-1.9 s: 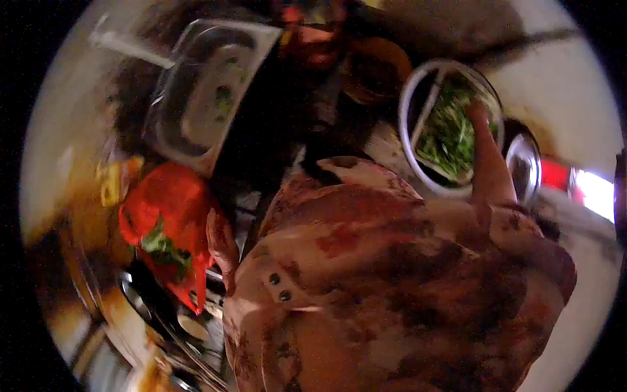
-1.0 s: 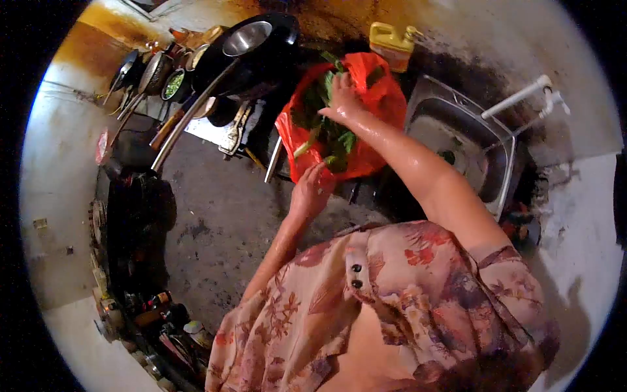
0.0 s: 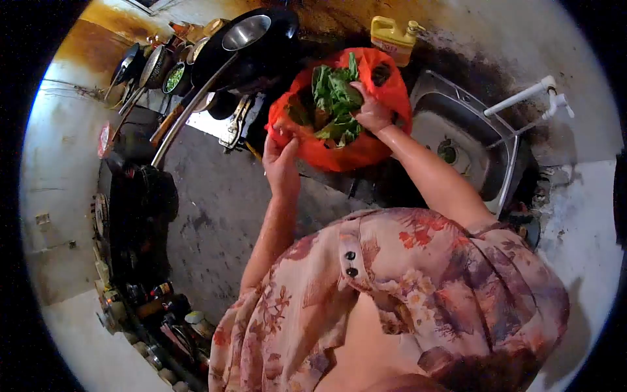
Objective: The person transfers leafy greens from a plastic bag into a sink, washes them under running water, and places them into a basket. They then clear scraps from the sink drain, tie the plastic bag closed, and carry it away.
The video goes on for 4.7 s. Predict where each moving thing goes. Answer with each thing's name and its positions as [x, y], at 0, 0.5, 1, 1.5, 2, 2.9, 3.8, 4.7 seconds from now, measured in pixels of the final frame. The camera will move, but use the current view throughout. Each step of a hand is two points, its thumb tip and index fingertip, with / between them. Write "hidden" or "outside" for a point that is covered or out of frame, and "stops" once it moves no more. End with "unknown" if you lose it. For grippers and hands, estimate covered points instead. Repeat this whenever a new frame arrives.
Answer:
red plastic bag: [341, 113] [377, 128] [382, 108] [359, 103] [341, 105] [346, 122] stops
pile of leafy greens: [335, 100] [435, 60] [455, 136] [450, 137] [450, 137] [450, 137] [450, 137] [434, 152]
bunch of long-stemmed greens: hidden hidden [387, 91] [354, 83] [337, 94] [345, 72] [509, 130] hidden
left hand: [293, 141]/[284, 124] [340, 124]/[325, 105] [344, 128]/[326, 110] [321, 126]/[304, 104] [293, 134]/[285, 108] [277, 119]/[266, 101] [419, 209]/[435, 199] [399, 172]/[407, 160]
right hand: [349, 110]/[350, 85] [464, 48]/[483, 32] [469, 136]/[476, 122] [359, 106]/[365, 73] [355, 98]/[359, 92] [367, 92]/[378, 66] [514, 122]/[532, 120] [436, 158]/[447, 154]

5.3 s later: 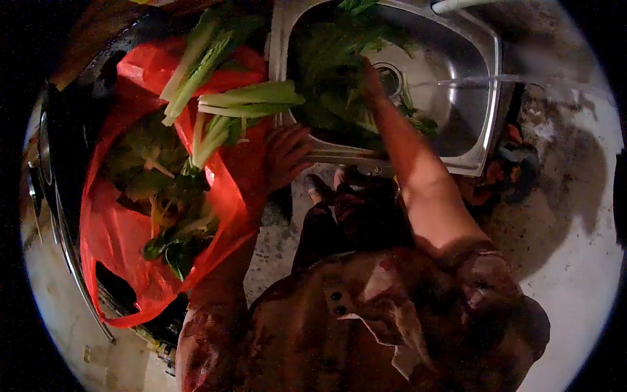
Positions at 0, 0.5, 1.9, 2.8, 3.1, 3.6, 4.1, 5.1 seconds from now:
red plastic bag: [171, 181] [171, 181] [155, 180] [165, 179] stops
pile of leafy greens: [335, 73] [356, 82] [356, 82] [356, 82] [356, 82] [356, 82] [364, 103] [365, 110]
left hand: [303, 165]/[306, 139] [231, 127]/[280, 118] [241, 158]/[263, 140] [299, 176]/[297, 152] [303, 180]/[302, 156] [309, 166]/[308, 143] [295, 176]/[300, 158] [303, 181]/[304, 156]
right hand: [339, 76]/[348, 56] [239, 75]/[214, 36] [103, 237]/[82, 223] outside [223, 9]/[231, 3] [413, 78]/[427, 66] [406, 99]/[419, 83] [430, 108]/[446, 94]

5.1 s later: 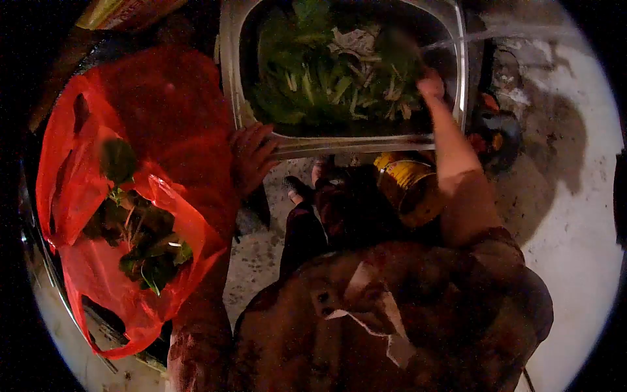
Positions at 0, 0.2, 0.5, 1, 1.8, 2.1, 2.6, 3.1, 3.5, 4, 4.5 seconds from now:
pile of leafy greens: [328, 73] [312, 72] [323, 68] [311, 66] [323, 70] [328, 70] [318, 72] [315, 70] [310, 72] [304, 72] [310, 75]
right hand: [398, 73]/[412, 58] [338, 89]/[341, 64] [383, 73]/[398, 68] [338, 70]/[349, 56] [390, 70]/[409, 60] [408, 70]/[417, 63] [377, 73]/[386, 61] [374, 71]/[389, 64] [354, 54]/[360, 30] [352, 88]/[354, 69] [362, 85]/[365, 68]

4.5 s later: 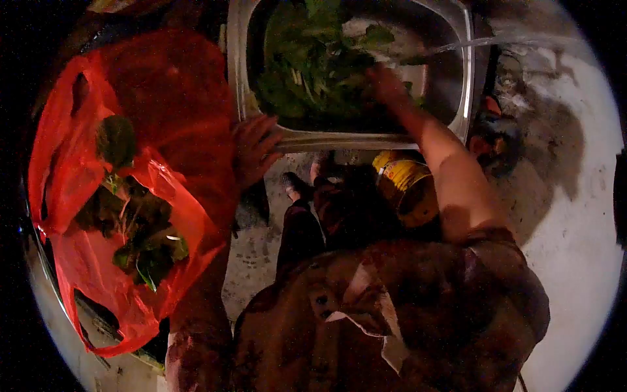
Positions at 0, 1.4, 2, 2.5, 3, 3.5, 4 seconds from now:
pile of leafy greens: [318, 69] [330, 68] [315, 65] [310, 57] stops
handful of leafy greens: hidden hidden hidden [410, 64] [421, 79] [451, 201] [436, 300]
right hand: [369, 82]/[372, 65] [404, 62]/[408, 48] [362, 106]/[354, 75] [404, 68]/[413, 60] [421, 72]/[427, 72] [483, 208]/[477, 193] [435, 293]/[436, 292]

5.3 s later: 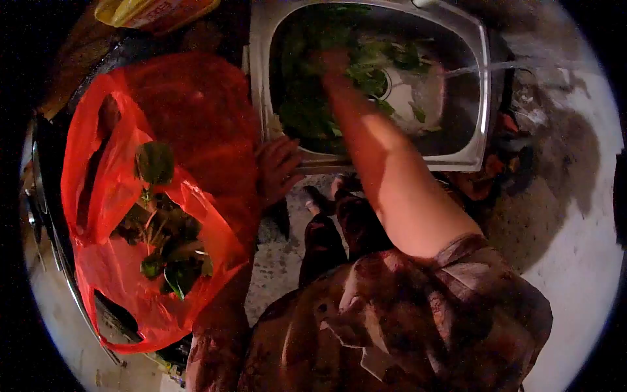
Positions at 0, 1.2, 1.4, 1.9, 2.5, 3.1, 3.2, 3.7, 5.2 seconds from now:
pile of leafy greens: [328, 73] [346, 86] [346, 90] [353, 90] [351, 85] [352, 94] [351, 95] [374, 97] [352, 100]
right hand: [298, 48]/[324, 34] [300, 107]/[309, 71] [311, 84]/[325, 53] [394, 87]/[405, 67] [372, 101]/[376, 74] [324, 78]/[310, 53] [329, 84]/[318, 63] [372, 111]/[374, 85] [375, 98]/[383, 81]

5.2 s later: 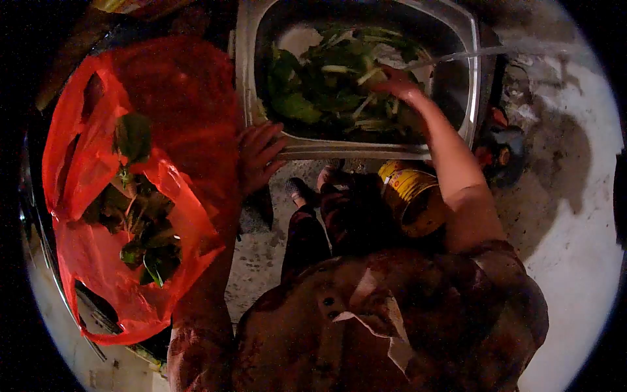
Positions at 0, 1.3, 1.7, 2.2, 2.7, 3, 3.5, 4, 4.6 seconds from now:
pile of leafy greens: [343, 83] [344, 84] [347, 82] [345, 81] [346, 83] [348, 80] [345, 79] [334, 77] [327, 74]
right hand: [367, 82]/[375, 67] [344, 62]/[347, 50] [384, 59]/[384, 67] [388, 69]/[382, 59] [386, 75]/[389, 76] [388, 76]/[385, 72] [399, 74]/[404, 65] [366, 75]/[374, 70] [315, 88]/[323, 58]

